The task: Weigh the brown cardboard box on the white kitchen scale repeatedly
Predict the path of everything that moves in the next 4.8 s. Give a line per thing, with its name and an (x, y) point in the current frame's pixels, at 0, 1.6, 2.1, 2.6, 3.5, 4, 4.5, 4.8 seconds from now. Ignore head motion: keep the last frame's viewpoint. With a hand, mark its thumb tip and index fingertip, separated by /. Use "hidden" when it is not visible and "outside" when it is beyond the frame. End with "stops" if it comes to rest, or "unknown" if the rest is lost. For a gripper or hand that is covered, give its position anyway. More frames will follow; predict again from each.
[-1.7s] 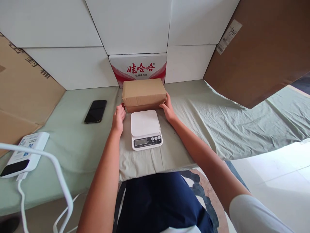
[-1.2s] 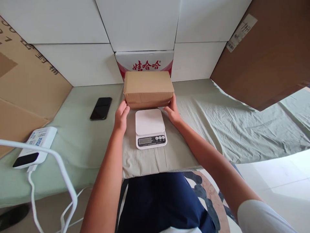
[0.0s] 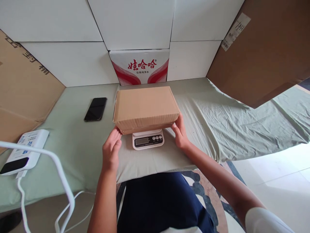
small brown cardboard box: (146, 109) (146, 92) (146, 92) (145, 92) (147, 109) stops
left hand: (120, 139)/(118, 125) (123, 105)/(119, 98) (128, 107)/(122, 98) (130, 107)/(127, 97) (127, 139)/(117, 122) (125, 138)/(118, 122) (124, 137)/(114, 120) (125, 137)/(115, 120)

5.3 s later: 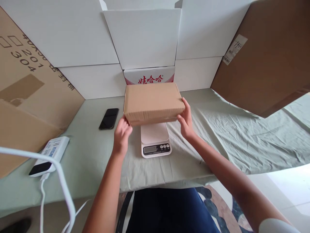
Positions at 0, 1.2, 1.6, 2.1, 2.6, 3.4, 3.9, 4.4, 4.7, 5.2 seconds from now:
small brown cardboard box: (153, 103) (152, 103) (155, 105) (156, 117) (156, 117) (157, 118) (156, 117) (153, 102) stops
left hand: (133, 125)/(129, 112) (134, 112)/(134, 108) (132, 127)/(129, 115) (128, 142)/(128, 129) (129, 143)/(127, 129) (134, 142)/(133, 130) (134, 142)/(133, 129) (138, 113)/(139, 108) (136, 114)/(138, 111) (131, 114)/(131, 109)
right hand: (176, 115)/(180, 99) (165, 113)/(170, 98) (174, 125)/(183, 106) (177, 135)/(183, 118) (177, 134)/(185, 117) (178, 133)/(184, 114) (178, 133)/(184, 114) (167, 108)/(173, 96) (167, 109)/(172, 98) (171, 109)/(176, 99)

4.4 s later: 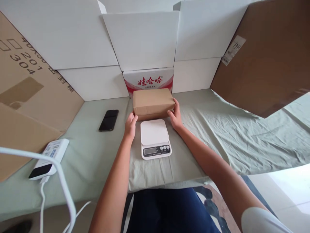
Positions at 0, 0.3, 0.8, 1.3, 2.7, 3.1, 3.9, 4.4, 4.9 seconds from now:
small brown cardboard box: (153, 104) (153, 105) (153, 105) (153, 105) (154, 121) (151, 95) (151, 104) (149, 102) (153, 119)
left hand: (138, 115)/(138, 110) (136, 116)/(137, 112) (131, 116)/(131, 111) (137, 117)/(138, 112) (132, 148)/(128, 132) (132, 122)/(128, 108) (123, 115)/(128, 110) (127, 122)/(129, 111) (128, 145)/(129, 131)
right hand: (167, 110)/(172, 98) (166, 111)/(172, 100) (171, 111)/(175, 101) (168, 111)/(171, 100) (178, 136)/(182, 117) (176, 110)/(179, 94) (170, 107)/(170, 98) (166, 119)/(172, 101) (175, 136)/(179, 116)

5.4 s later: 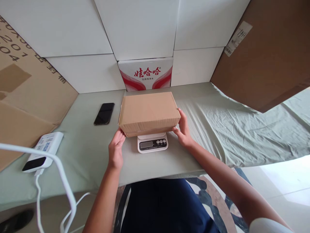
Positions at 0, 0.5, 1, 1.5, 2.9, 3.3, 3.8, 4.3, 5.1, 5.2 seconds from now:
small brown cardboard box: (149, 113) (150, 114) (148, 96) (148, 98) (151, 115) (147, 92) (149, 100) (148, 94) (149, 113) (149, 114)
left hand: (122, 139)/(123, 126) (123, 139)/(123, 125) (128, 108)/(130, 103) (128, 109)/(130, 104) (126, 142)/(125, 127) (123, 113)/(126, 104) (126, 112)/(125, 105) (129, 110)/(130, 102) (125, 138)/(123, 124) (125, 138)/(123, 124)
right hand: (173, 128)/(176, 109) (175, 126)/(178, 106) (163, 103)/(166, 91) (162, 104)/(168, 91) (173, 128)/(180, 108) (169, 105)/(171, 87) (166, 104)/(171, 91) (166, 105)/(172, 89) (171, 126)/(175, 107) (171, 126)/(175, 107)

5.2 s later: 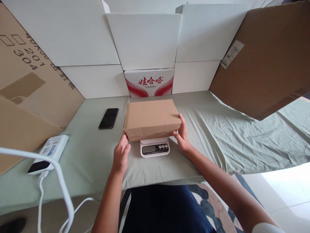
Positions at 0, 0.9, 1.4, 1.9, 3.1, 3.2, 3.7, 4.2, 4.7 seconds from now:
left hand: (129, 142)/(127, 128) (121, 138)/(118, 127) (124, 139)/(126, 129) (124, 139)/(125, 130) (124, 138)/(127, 133) (125, 138)/(128, 133) (127, 139)/(130, 135) (122, 138)/(123, 131) (121, 137)/(123, 131)
right hand: (174, 131)/(177, 113) (198, 116)/(201, 107) (195, 116)/(195, 108) (193, 115)/(189, 111) (180, 120)/(175, 119) (180, 120)/(175, 118) (176, 122)/(172, 118) (181, 118)/(177, 116) (179, 121)/(175, 120)

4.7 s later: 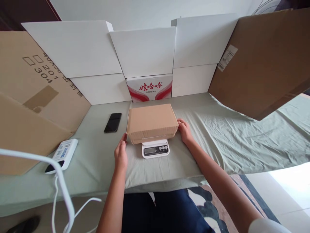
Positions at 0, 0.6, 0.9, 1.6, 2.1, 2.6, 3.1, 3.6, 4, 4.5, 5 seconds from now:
small brown cardboard box: (152, 122) (150, 101) (150, 106) (150, 107) (150, 108) (153, 108) (153, 123) stops
left hand: (123, 140)/(125, 134) (124, 116)/(129, 113) (131, 114)/(134, 114) (131, 115)/(134, 112) (128, 115)/(132, 112) (130, 125)/(134, 117) (127, 143)/(131, 132) (126, 143)/(128, 133) (126, 142)/(128, 132) (118, 141)/(120, 130) (117, 140)/(119, 130)
right hand: (177, 123)/(173, 123) (170, 108)/(171, 96) (163, 109)/(165, 101) (164, 111)/(166, 100) (166, 110)/(169, 100) (171, 120)/(178, 103) (173, 132)/(178, 115) (172, 132)/(176, 115) (172, 132)/(175, 115) (184, 123)/(186, 109) (187, 117)/(182, 115)

